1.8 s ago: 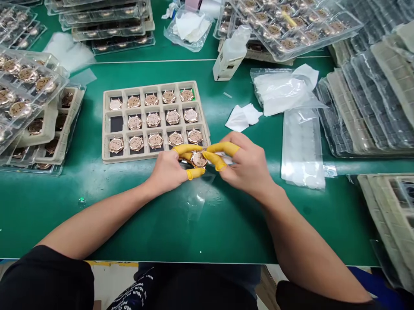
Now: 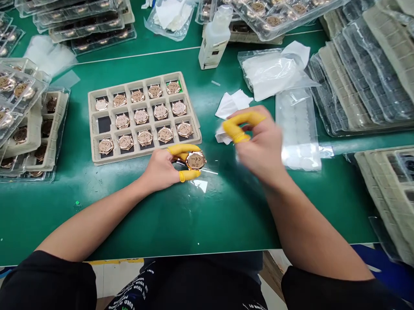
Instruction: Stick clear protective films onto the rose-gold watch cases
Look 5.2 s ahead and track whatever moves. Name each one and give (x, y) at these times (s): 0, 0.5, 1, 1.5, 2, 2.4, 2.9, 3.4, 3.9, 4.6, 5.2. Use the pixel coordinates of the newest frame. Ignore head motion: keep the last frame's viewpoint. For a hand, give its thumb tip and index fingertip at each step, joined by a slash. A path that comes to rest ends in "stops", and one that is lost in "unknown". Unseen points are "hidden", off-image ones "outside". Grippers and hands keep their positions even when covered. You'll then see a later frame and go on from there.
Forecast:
crumpled white wipe: (223, 134) (223, 134) (223, 134) (223, 134) (223, 134) (223, 134) (223, 134) (223, 134) (223, 134) (229, 136) (249, 111)
left hand: (198, 174)/(199, 152) (195, 167)/(193, 145) stops
right hand: (223, 129)/(225, 131) (199, 148)/(202, 149) (193, 153)/(198, 154) (195, 151)/(199, 153) (216, 135)/(220, 139) (202, 148)/(206, 147) (192, 154)/(198, 155) (192, 154)/(198, 155) (191, 153)/(198, 154) (220, 137)/(229, 132) (232, 146)/(233, 141)

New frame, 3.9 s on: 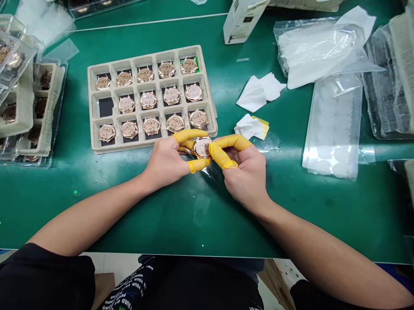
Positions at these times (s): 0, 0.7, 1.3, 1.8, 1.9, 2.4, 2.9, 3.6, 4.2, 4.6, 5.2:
rose-gold watch case: (202, 148) (204, 148) (203, 147) (201, 150) (203, 149) (200, 147) (209, 134) (101, 106) stops
rose-gold watch case: (188, 65) (188, 65) (188, 65) (188, 65) (188, 65) (188, 65) (188, 65) (185, 67) (194, 55) (206, 151) (203, 149)
crumpled white wipe: (248, 127) (248, 129) (281, 94) stops
yellow and white pad: (261, 127) (258, 124) (256, 122) (222, 150) (224, 149) (208, 159) hidden hidden hidden (264, 130) (264, 130)
left hand: (207, 164)/(208, 137) (209, 164)/(208, 136) (207, 163)/(207, 136) (209, 165)/(207, 138) (210, 165)/(207, 138) (204, 163)/(206, 137) (209, 161)/(207, 127) (209, 163)/(211, 143) (209, 157)/(203, 133) (211, 167)/(203, 134) (205, 163)/(205, 139)
right hand: (206, 147)/(212, 148) (237, 129)/(250, 123) (253, 141)/(256, 134) (208, 153)/(218, 155) (211, 151)/(219, 153) (230, 153)/(215, 161) (202, 134)/(202, 118) (176, 55)/(185, 58) (199, 71)/(199, 60) (202, 150)/(211, 137) (244, 96)/(241, 94)

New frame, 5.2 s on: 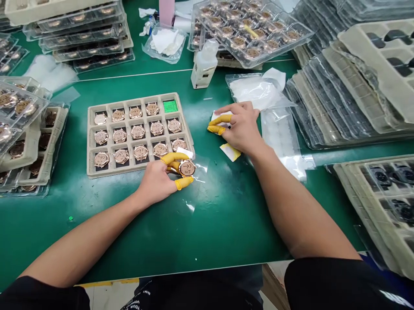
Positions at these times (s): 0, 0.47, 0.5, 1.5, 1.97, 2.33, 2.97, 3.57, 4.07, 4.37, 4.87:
folded white wipe: (220, 120) (197, 162) (188, 167) (204, 170) (219, 146) (220, 137) stops
clear sheet of round films: hidden hidden hidden hidden hidden hidden (298, 149) (296, 137) (295, 128) outside (231, 188)
left hand: (190, 180)/(188, 159) (191, 179)/(188, 158) (191, 179)/(189, 159) (191, 179)/(188, 158) (192, 179)/(185, 157) (194, 182)/(184, 155) (191, 180)/(183, 151) stops
right hand: (214, 125)/(212, 123) (198, 155)/(195, 157) (198, 158)/(192, 161) (189, 164)/(189, 164) (204, 142)/(204, 140) (201, 168)/(195, 158) (403, 306)/outside unknown

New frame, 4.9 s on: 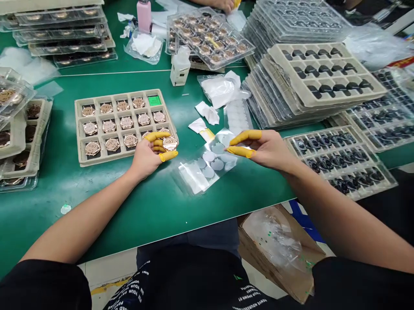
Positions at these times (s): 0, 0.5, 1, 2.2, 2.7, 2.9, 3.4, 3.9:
clear sheet of round films: (208, 162) (173, 199) stops
right hand: (227, 149)/(227, 147) (193, 148)/(191, 133) (184, 154)/(180, 134) (190, 146)/(183, 151) (197, 144)/(198, 137) (184, 150)/(183, 132) (186, 151)/(183, 149) (195, 144)/(185, 149)

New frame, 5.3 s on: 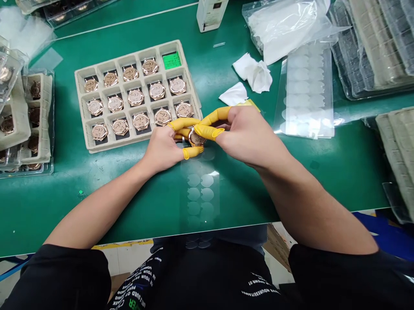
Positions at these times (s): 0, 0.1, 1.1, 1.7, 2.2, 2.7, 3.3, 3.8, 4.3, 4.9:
rose-gold watch case: (197, 138) (197, 138) (196, 134) (196, 133) (194, 132) (171, 65) (169, 62) stops
rose-gold watch case: (149, 66) (149, 66) (149, 66) (149, 66) (149, 66) (149, 66) (155, 46) (196, 140) (196, 135) (193, 134)
folded white wipe: (234, 95) (234, 95) (234, 95) (234, 95) (234, 95) (234, 95) (234, 95) (234, 95) (231, 96) (211, 127)
left hand: (201, 153)/(203, 125) (201, 154)/(203, 125) (204, 153)/(200, 122) (203, 151)/(200, 122) (199, 148)/(196, 114) (203, 152)/(203, 132) (202, 147)/(201, 130) (201, 156)/(201, 127) stops
right hand: (192, 136)/(195, 133) (192, 136)/(195, 133) (199, 111)/(205, 133) (200, 138)/(196, 133) (190, 131)/(196, 122) (169, 61)/(169, 53) (151, 59)/(155, 42) (186, 149)/(199, 122) (226, 96)/(228, 91) (199, 129)/(199, 130)

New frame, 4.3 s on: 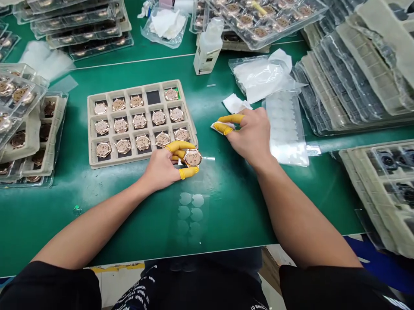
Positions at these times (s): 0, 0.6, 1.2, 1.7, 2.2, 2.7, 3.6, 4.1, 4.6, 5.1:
rose-gold watch case: (193, 158) (190, 156) (192, 159) (190, 155) (190, 156) (196, 164) (196, 162) (201, 172) (193, 160) (193, 160)
folded white wipe: (223, 127) (206, 153) (212, 160) (215, 133) stops
left hand: (197, 172)/(195, 149) (197, 173)/(195, 150) (196, 173)/(194, 149) (196, 169)/(191, 146) (192, 166)/(190, 146) (198, 175)/(201, 156) (198, 175)/(200, 153) (199, 183)/(205, 165) (197, 174)/(197, 149) (198, 174)/(197, 150)
right hand: (219, 126)/(221, 122) (196, 153)/(195, 154) (193, 158)/(191, 158) (205, 152)/(196, 146) (200, 153)/(201, 138) (200, 154)/(199, 138) (207, 148)/(209, 143) (208, 154)/(211, 151) (194, 159)/(197, 160) (194, 157)/(198, 157)

